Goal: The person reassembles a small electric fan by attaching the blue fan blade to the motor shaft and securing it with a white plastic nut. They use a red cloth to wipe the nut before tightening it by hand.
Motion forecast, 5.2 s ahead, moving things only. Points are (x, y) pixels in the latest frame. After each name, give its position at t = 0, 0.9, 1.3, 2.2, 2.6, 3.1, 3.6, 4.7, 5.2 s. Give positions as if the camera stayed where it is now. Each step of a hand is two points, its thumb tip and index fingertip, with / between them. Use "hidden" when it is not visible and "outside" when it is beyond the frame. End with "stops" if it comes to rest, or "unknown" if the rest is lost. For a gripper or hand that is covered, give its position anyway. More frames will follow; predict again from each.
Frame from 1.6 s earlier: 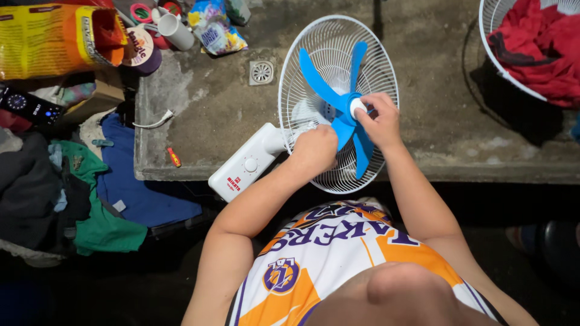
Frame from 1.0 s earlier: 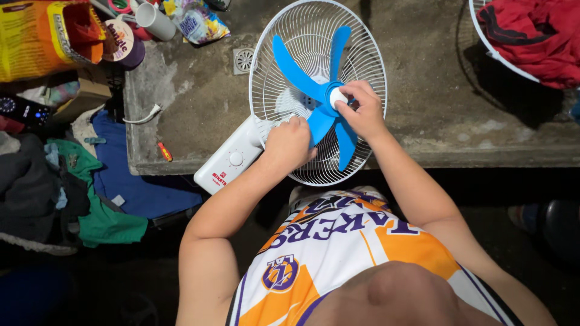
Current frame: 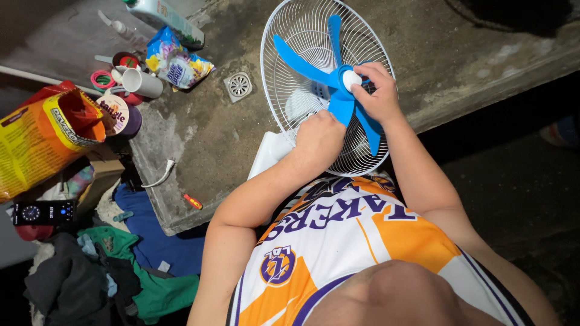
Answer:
left hand: (332, 134)/(329, 129) (331, 135)/(330, 131) (331, 138)/(330, 134) (331, 138)/(330, 135) (330, 136)/(328, 133) (321, 131)/(318, 128) (311, 120)/(308, 117) (290, 79)/(314, 78) (298, 97)/(309, 91)
right hand: (353, 88)/(355, 69) (354, 91)/(354, 67) (347, 80)/(349, 72) (347, 88)/(346, 77) (349, 90)/(345, 79) (349, 91)/(346, 80) stops

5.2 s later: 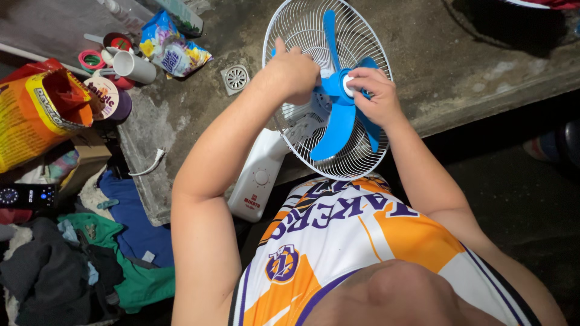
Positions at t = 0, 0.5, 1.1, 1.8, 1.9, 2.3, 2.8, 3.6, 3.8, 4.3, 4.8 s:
blue fan blade: (339, 87) (342, 91) (345, 91) (345, 94) (345, 93) (342, 91) (340, 87) (342, 87) (344, 86) (361, 89) (367, 93)
white plastic nut: (350, 85) (353, 88) (357, 88) (358, 90) (358, 89) (354, 89) (352, 86) (353, 88) (357, 87) (371, 88) (378, 92)
white electric fan with wire guard: (314, 100) (317, 104) (321, 105) (322, 105) (322, 104) (318, 102) (314, 100) (318, 100) (320, 100) (334, 105) (341, 110)
left hand: (301, 93)/(313, 88) (324, 131)/(321, 124) (349, 142)/(346, 134) (313, 115)/(319, 103) (310, 108)/(319, 97) (301, 92)/(316, 89) (300, 84)/(315, 84) (302, 81)/(319, 78) (304, 82)/(321, 78) (366, 132)/(364, 111) (367, 143)/(362, 132)
right hand: (356, 94)/(350, 84) (353, 93)/(352, 82) (356, 92)/(355, 80) (357, 93)/(356, 82) (357, 92)/(355, 82) (358, 97)/(356, 83) (358, 96)/(353, 83) (353, 92)/(356, 82) (360, 96)/(366, 79) (372, 97)/(377, 71) (378, 99)/(377, 86)

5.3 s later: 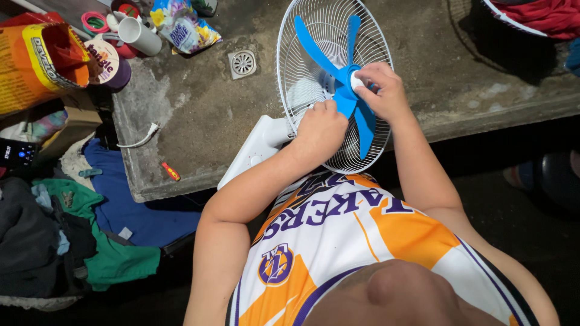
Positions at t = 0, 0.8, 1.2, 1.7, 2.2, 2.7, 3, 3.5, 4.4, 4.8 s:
left hand: (336, 127)/(332, 123) (319, 109)/(320, 102) (312, 99)/(319, 97) (311, 87)/(325, 82) (311, 84)/(326, 79) (311, 86)/(323, 81) (312, 94)/(323, 89) (320, 113)/(323, 106) (330, 128)/(329, 123) (335, 129)/(333, 125)

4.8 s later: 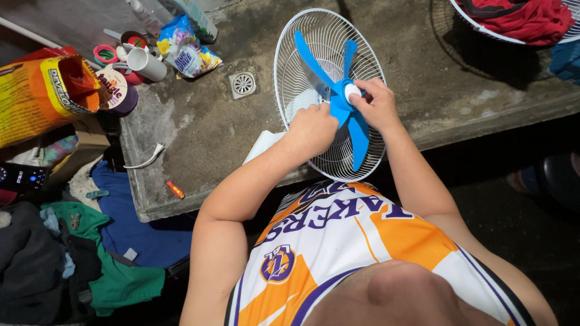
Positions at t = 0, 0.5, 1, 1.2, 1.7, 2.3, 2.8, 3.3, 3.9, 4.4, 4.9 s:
blue fan blade: (341, 92) (342, 91) (342, 90) (342, 90) (342, 93) (342, 92) (343, 83) (342, 81) (343, 96) stops
white electric fan with wire guard: (318, 104) (319, 102) (319, 101) (319, 101) (319, 102) (319, 101) (319, 94) (317, 92) (322, 102) (327, 103) (327, 107)
left hand: (326, 132)/(323, 128) (328, 132)/(325, 129) (328, 131)/(326, 128) (328, 131)/(326, 128) (323, 130)/(321, 127) (321, 128)/(319, 124) (326, 117)/(326, 113) (327, 117)/(326, 113) (318, 124)/(318, 121) (311, 115)/(321, 105) (308, 113)/(320, 102)
right hand: (351, 98)/(354, 83) (351, 92)/(357, 84) (350, 94)/(355, 81) (352, 98)/(356, 81) (354, 101)/(353, 83) (359, 101)/(351, 84) (365, 91)/(370, 65) (360, 77)/(366, 69) (350, 95)/(352, 84) (354, 100)/(353, 86) (356, 105)/(354, 90)

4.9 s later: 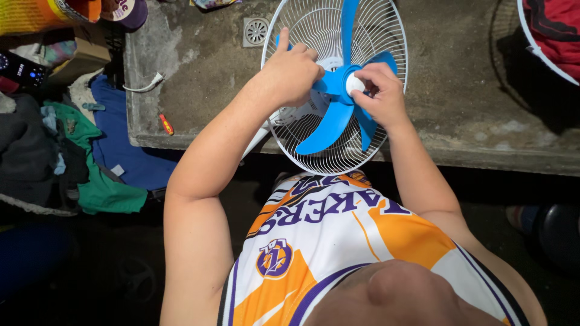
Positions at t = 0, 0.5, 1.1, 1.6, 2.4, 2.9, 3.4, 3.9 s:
blue fan blade: (342, 84) (342, 82) (340, 78) (339, 75) (337, 71) stops
white plastic nut: (354, 84) (354, 81) (354, 76) stops
white electric fan with wire guard: (322, 88) (322, 84) (317, 80) (315, 80) (311, 78) stops
left hand: (300, 89)/(315, 79) (302, 101)/(311, 93) (302, 108)/(310, 97) (308, 118)/(311, 107) (307, 108)/(308, 103) (303, 94)/(308, 84) (300, 84)/(311, 75) (302, 76)/(318, 65)
right hand: (354, 93)/(356, 76) (356, 93)/(353, 79) (362, 89)/(361, 68) (354, 76)/(361, 66) (354, 80)/(355, 65) (356, 80)/(355, 66) stops

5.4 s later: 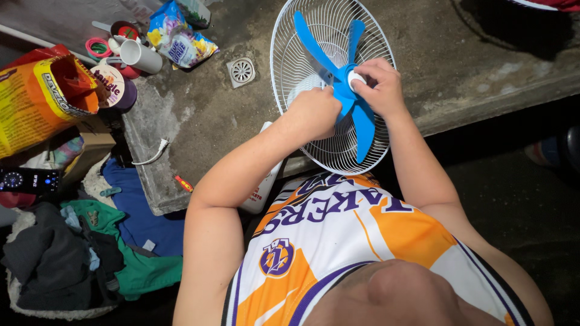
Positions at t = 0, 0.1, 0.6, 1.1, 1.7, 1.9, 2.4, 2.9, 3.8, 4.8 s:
left hand: (326, 122)/(327, 114) (323, 122)/(324, 112) (317, 117)/(319, 101) (309, 104)/(317, 90) (308, 94)/(318, 80) (309, 91)/(319, 79) (319, 107)/(323, 94) (337, 132)/(335, 119) (328, 115)/(328, 101) (318, 76)/(316, 76)
right hand: (353, 82)/(356, 70) (353, 83)/(355, 70) (352, 88)/(355, 71) (353, 90)/(352, 74) (357, 93)/(353, 78) (359, 93)/(355, 78) (364, 80)/(368, 68) (359, 82)/(363, 71) (361, 85)/(361, 71) (361, 87)/(361, 73)

